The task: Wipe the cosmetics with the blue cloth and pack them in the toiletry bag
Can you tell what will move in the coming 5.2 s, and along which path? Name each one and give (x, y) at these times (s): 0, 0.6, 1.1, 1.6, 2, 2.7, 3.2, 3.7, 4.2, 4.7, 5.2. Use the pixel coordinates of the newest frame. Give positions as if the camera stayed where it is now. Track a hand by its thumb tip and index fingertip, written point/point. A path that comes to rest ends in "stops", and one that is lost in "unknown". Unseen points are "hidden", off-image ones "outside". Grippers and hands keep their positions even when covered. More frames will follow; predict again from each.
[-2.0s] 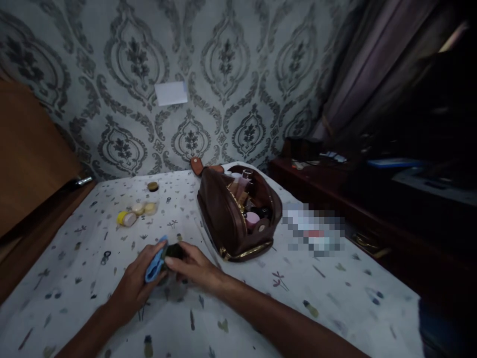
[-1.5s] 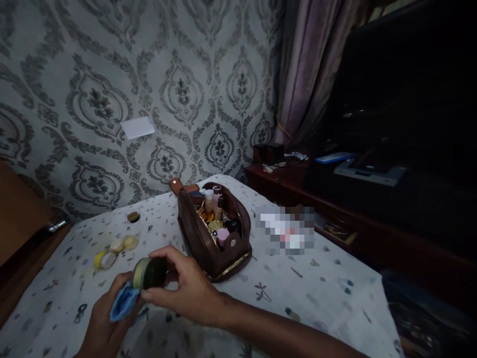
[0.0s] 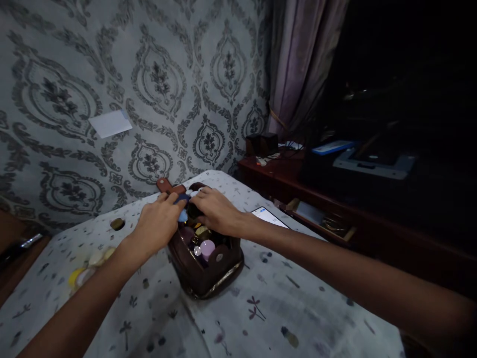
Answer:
blue cloth: (183, 214) (180, 215) (181, 215) (176, 211) (183, 207) (196, 196) (177, 193) (122, 251) (85, 279) (74, 286) (94, 304)
left hand: (171, 213)/(183, 205) (167, 214)/(181, 205) (169, 214)/(185, 201) (163, 215)/(182, 204) (169, 209)/(184, 206) (187, 199)/(188, 194) (181, 187)/(178, 191) (126, 244)/(130, 242) (81, 286)/(88, 266) (74, 283)/(77, 277) unknown
right hand: (198, 217)/(194, 208) (191, 213)/(188, 211) (203, 213)/(203, 217) (210, 234)/(213, 240) (215, 249)/(215, 255) (215, 256)/(214, 263) (222, 261)/(220, 269) (167, 337)/(174, 346) (136, 322)/(135, 331) (141, 324)/(141, 335) (138, 326)/(135, 295)

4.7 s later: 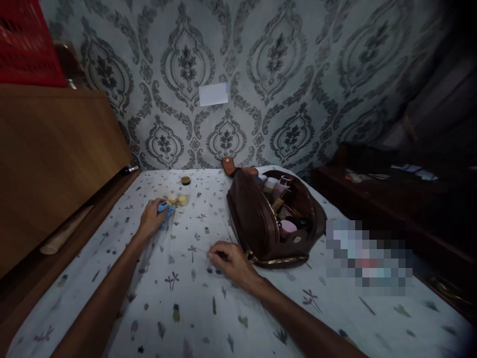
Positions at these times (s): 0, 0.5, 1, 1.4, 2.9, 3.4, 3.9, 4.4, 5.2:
blue cloth: (165, 208) (180, 224) (202, 248) (196, 249) (196, 246) (202, 242) (202, 243) (205, 246) (224, 268)
small jar with yellow lid: hidden hidden hidden (208, 255) (208, 250) (209, 251) (209, 253) (214, 251) (232, 269)
right hand: (211, 254)/(210, 261) (210, 254)/(208, 234) (206, 263)/(205, 239) (206, 268)/(204, 240) (207, 261)/(208, 243) (206, 258)/(216, 249) (205, 262)/(216, 254) (216, 242)/(215, 247) (222, 238)/(221, 261)

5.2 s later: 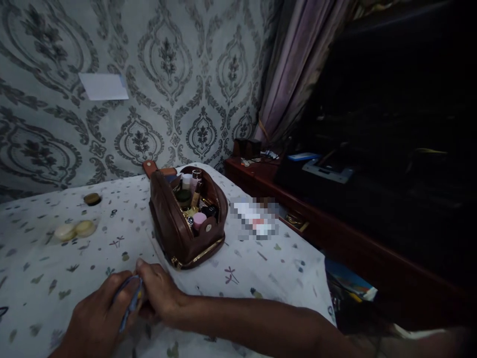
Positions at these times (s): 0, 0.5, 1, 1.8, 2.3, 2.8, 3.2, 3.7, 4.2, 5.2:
blue cloth: (131, 301) (122, 287) (118, 290) (111, 283) (103, 280) (115, 277) (96, 280) (95, 279) (113, 276) (109, 279)
small jar with yellow lid: (140, 296) (136, 288) (135, 280) (127, 278) (129, 269) (131, 265) (130, 259) stops
left hand: (130, 294)/(136, 284) (130, 279)/(135, 282) (138, 295)/(132, 267) (128, 282)/(125, 271) (100, 266)/(113, 256) (118, 292)/(125, 250) (93, 259)/(90, 233) (77, 265)/(103, 252) (119, 289)/(121, 264) (116, 280)/(114, 259)
right hand: (136, 258)/(135, 290) (139, 262)/(138, 284) (133, 253)/(135, 279) (124, 259)/(127, 279) (129, 255)/(133, 255) (123, 272)/(129, 252) (126, 262)/(137, 249) (126, 263)/(135, 254) (122, 269)/(124, 258) (121, 263)/(129, 265)

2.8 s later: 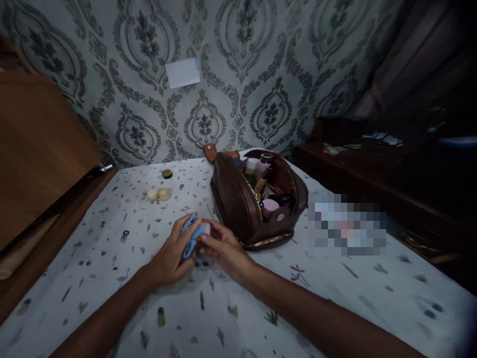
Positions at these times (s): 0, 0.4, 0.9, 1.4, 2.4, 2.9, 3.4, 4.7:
blue cloth: (192, 237) (178, 234) (179, 234) (190, 236) (187, 237) (189, 238) (189, 242) (193, 237)
left hand: (193, 249)/(201, 218) (177, 219)/(174, 199) (170, 220)/(183, 216) (194, 247)/(196, 229) (193, 240)/(190, 223) (195, 244)/(192, 226) (195, 248)/(194, 232) (192, 241)/(190, 224)
right hand: (200, 235)/(200, 221) (203, 228)/(206, 220) (203, 228)/(205, 224) (199, 233)/(196, 225) (199, 228)/(200, 232) (203, 221)/(203, 241) (202, 222)/(201, 237) (200, 230)/(200, 231)

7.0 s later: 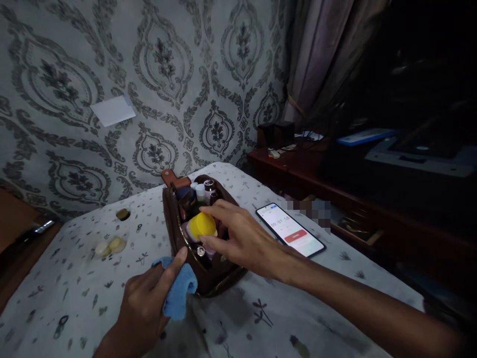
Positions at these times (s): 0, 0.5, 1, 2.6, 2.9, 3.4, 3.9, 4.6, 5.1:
blue cloth: (178, 288) (175, 291) (175, 295) (126, 205) (142, 214) (136, 239) (135, 273) (110, 310) (104, 310)
small jar with yellow lid: (200, 228) (192, 217) hidden hidden hidden hidden hidden hidden hidden
small black jar with gold lid: (123, 214) (123, 214) (123, 214) hidden (149, 220) (158, 253) (157, 274) (156, 296) (139, 303)
left hand: (174, 286)/(184, 251) (172, 288)/(180, 252) (175, 291)/(180, 251) (127, 206)/(124, 204) (147, 216)/(150, 215) (139, 241)/(143, 243) (137, 269)/(150, 259) (103, 302)/(123, 285) (105, 317)/(118, 283)
right hand: (202, 236)/(196, 218) (194, 225)/(188, 211) (192, 229)/(188, 230) (148, 304)/(149, 313) (148, 298)/(151, 309) (145, 296)/(149, 308) (149, 303)/(148, 312) (153, 312)/(142, 290) (129, 319)/(139, 291)

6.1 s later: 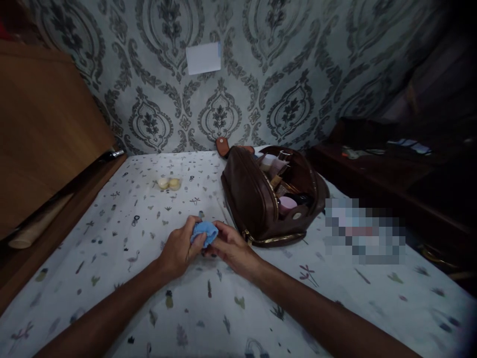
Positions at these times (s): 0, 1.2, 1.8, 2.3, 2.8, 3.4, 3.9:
blue cloth: (204, 234) (196, 226) (193, 233) (192, 233) (195, 234) (193, 233) (197, 234)
left hand: (205, 231)/(202, 228) (206, 241)/(211, 218) (207, 239)/(202, 222) (204, 233)/(201, 221) (205, 239)/(202, 224) (206, 239)/(204, 219) (207, 242)/(209, 222)
right hand: (208, 238)/(206, 234) (215, 222)/(211, 231) (209, 235)/(207, 223) (206, 243)/(206, 221) (210, 231)/(209, 220) (211, 229)/(210, 222) (216, 224)/(210, 223)

